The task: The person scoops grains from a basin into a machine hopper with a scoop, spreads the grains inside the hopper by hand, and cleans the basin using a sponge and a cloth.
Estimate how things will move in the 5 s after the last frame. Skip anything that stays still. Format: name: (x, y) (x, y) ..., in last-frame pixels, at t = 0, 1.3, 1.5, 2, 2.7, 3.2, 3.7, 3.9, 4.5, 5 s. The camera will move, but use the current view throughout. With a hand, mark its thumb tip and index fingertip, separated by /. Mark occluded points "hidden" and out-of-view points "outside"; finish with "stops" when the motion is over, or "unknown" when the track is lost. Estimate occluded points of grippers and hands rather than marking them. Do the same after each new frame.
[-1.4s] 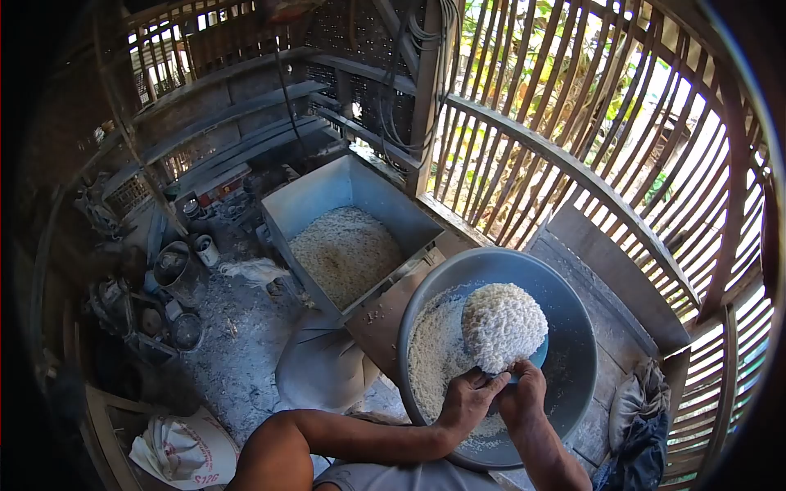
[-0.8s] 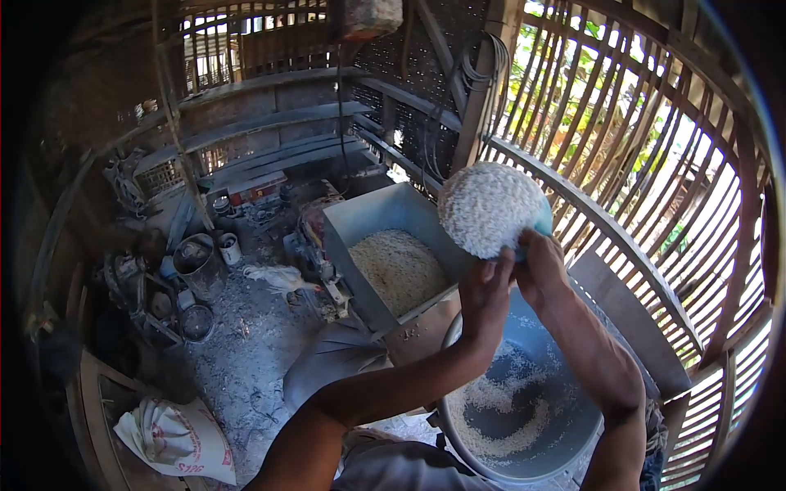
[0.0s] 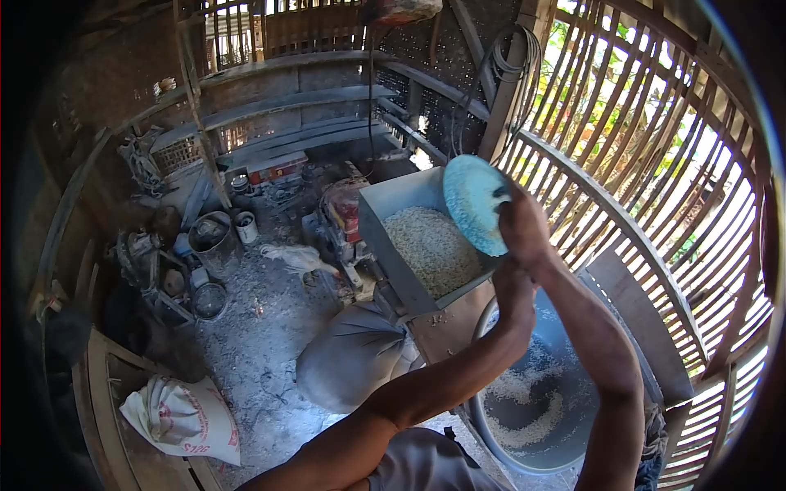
teal plastic scoop bowl: (479, 205) (496, 369) (516, 371) (545, 351) (532, 408) stops
left hand: (524, 254)/(526, 245) (517, 346)/(525, 335) (524, 348)/(531, 338) (523, 356)/(535, 346) (506, 229)/(513, 210) (432, 253)/(425, 248) (417, 213)/(421, 210) (400, 217)/(404, 219) (420, 253)/(423, 251) (422, 228)/(424, 227)
right hand: (504, 207)/(497, 171) (503, 381)/(497, 360) (542, 384)/(536, 360) (559, 373)/(557, 348) (550, 300)/(556, 262) (472, 268)/(470, 267) (435, 230)/(442, 226) (413, 221)/(419, 220) (452, 276)/(446, 274) (439, 247)/(445, 231)

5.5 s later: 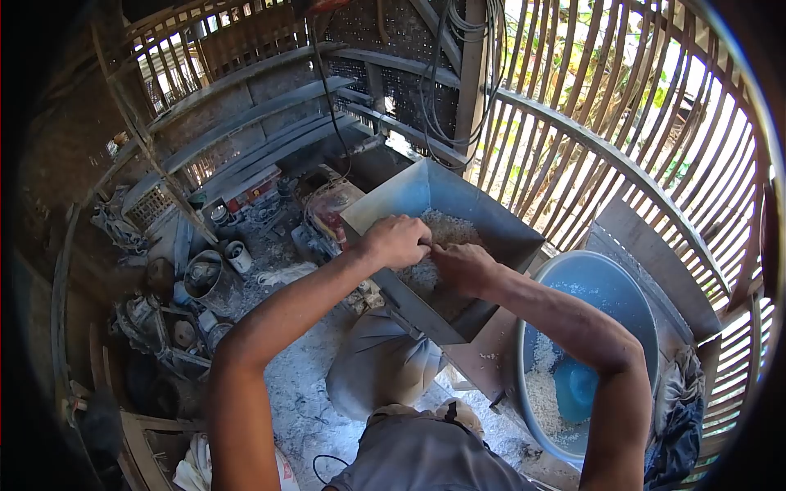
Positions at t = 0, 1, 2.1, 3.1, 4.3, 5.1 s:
left hand: (423, 252)/(422, 245) (434, 247)/(429, 246) (485, 280)/(479, 271) (414, 226)/(422, 226) (441, 252)/(437, 244) (407, 238)/(401, 230)
right hand: (434, 285)/(442, 261) (449, 235)/(461, 245) (370, 338)/(363, 341) (462, 236)/(458, 226) (476, 261)/(478, 257) (455, 265)/(455, 267)

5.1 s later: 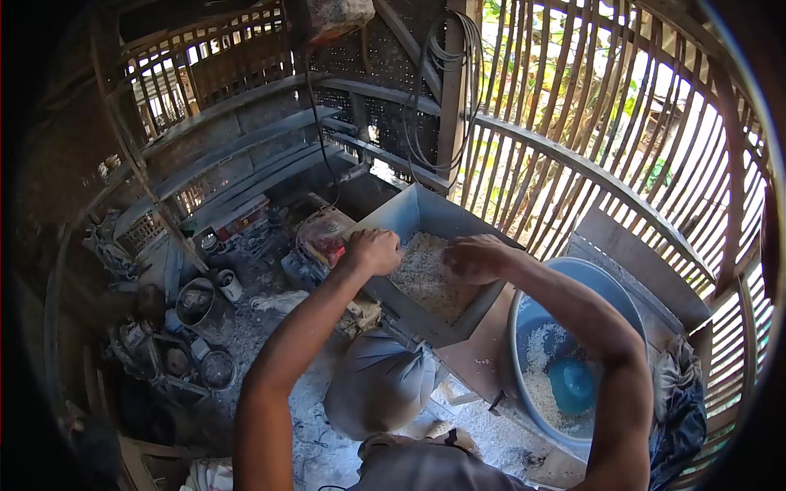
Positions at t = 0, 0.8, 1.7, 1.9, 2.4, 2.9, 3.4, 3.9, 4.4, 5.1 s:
left hand: (402, 256)/(395, 250) (436, 261)/(416, 266) (426, 275)/(413, 281) (440, 274)/(428, 278) (445, 268)/(433, 272) (454, 279)/(444, 283) (439, 279)/(427, 283) (432, 275)/(422, 283) (427, 281)/(414, 288) (384, 261)/(383, 257)
right hand: (447, 277)/(447, 279) (462, 272)/(459, 267) (456, 300)/(467, 291) (458, 298)/(472, 294) (460, 302)/(470, 298) (464, 308)/(469, 297) (444, 322)/(461, 312) (452, 314)/(459, 309) (452, 316)/(459, 312) (418, 266)/(430, 271)

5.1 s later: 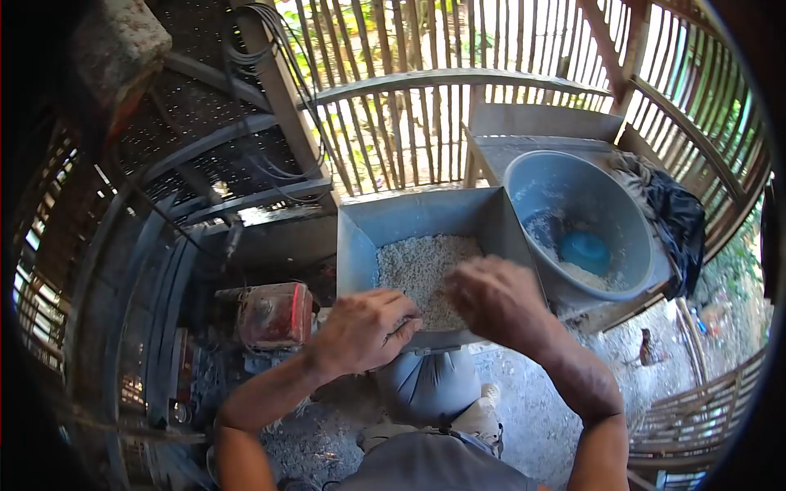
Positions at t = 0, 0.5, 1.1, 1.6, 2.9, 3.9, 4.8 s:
left hand: (407, 318)/(399, 314) (401, 321)/(388, 311) (403, 304)/(413, 292) (394, 268)/(390, 264) (415, 319)/(397, 306) (393, 272)/(404, 260) (396, 282)/(394, 271)
right hand: (453, 294)/(464, 286) (450, 297)/(462, 290) (454, 294)/(441, 289) (462, 264)/(466, 263) (445, 288)/(455, 282) (457, 265)/(456, 264) (483, 265)/(477, 253)

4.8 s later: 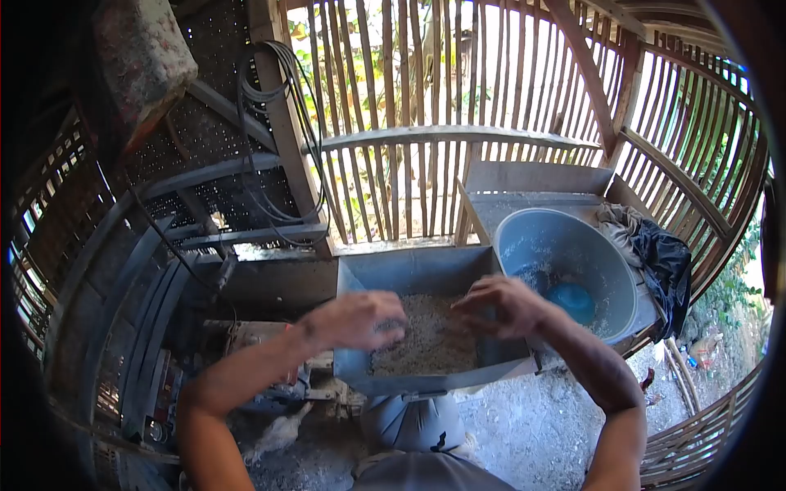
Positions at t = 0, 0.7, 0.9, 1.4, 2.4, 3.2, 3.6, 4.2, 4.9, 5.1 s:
left hand: (391, 331)/(389, 321) (399, 313)/(398, 292) (395, 312)/(391, 294) (404, 312)/(406, 295) (378, 323)/(390, 312) (398, 324)/(405, 294) (391, 313)/(403, 299) (398, 299)/(400, 301) (382, 309)/(365, 306) (389, 308)/(396, 297)
right hand: (472, 318)/(466, 307) (461, 306)/(462, 295) (463, 299)/(463, 288) (457, 298)/(449, 294) (457, 309)/(467, 305) (449, 322)/(443, 300) (451, 314)/(443, 299) (451, 308)/(440, 291) (462, 314)/(461, 301) (453, 321)/(436, 294)

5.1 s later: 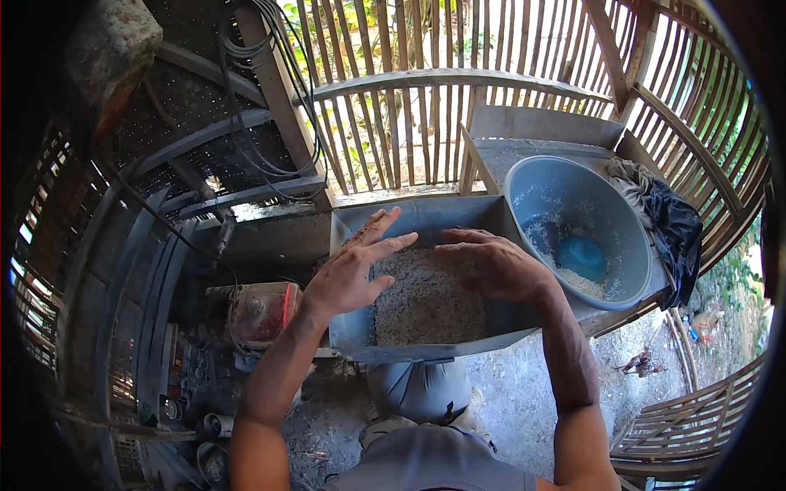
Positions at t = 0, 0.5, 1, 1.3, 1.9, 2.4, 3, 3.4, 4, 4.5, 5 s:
left hand: (389, 265)/(397, 253) (374, 269)/(369, 269) (395, 285)/(412, 239) (396, 286)/(411, 240) (396, 282)/(405, 250) (399, 277)/(403, 250) (397, 278)/(400, 249) (406, 314)/(410, 285) (413, 313)/(413, 278) (417, 310)/(413, 275) (373, 271)/(371, 237)
right hand: (461, 278)/(441, 249) (471, 271)/(481, 258) (458, 298)/(437, 246) (454, 297)/(437, 246) (454, 289)/(443, 252) (454, 283)/(445, 252) (457, 270)/(453, 253) (443, 292)/(458, 284) (446, 292)/(460, 285) (458, 285)/(474, 289) (487, 257)/(487, 235)

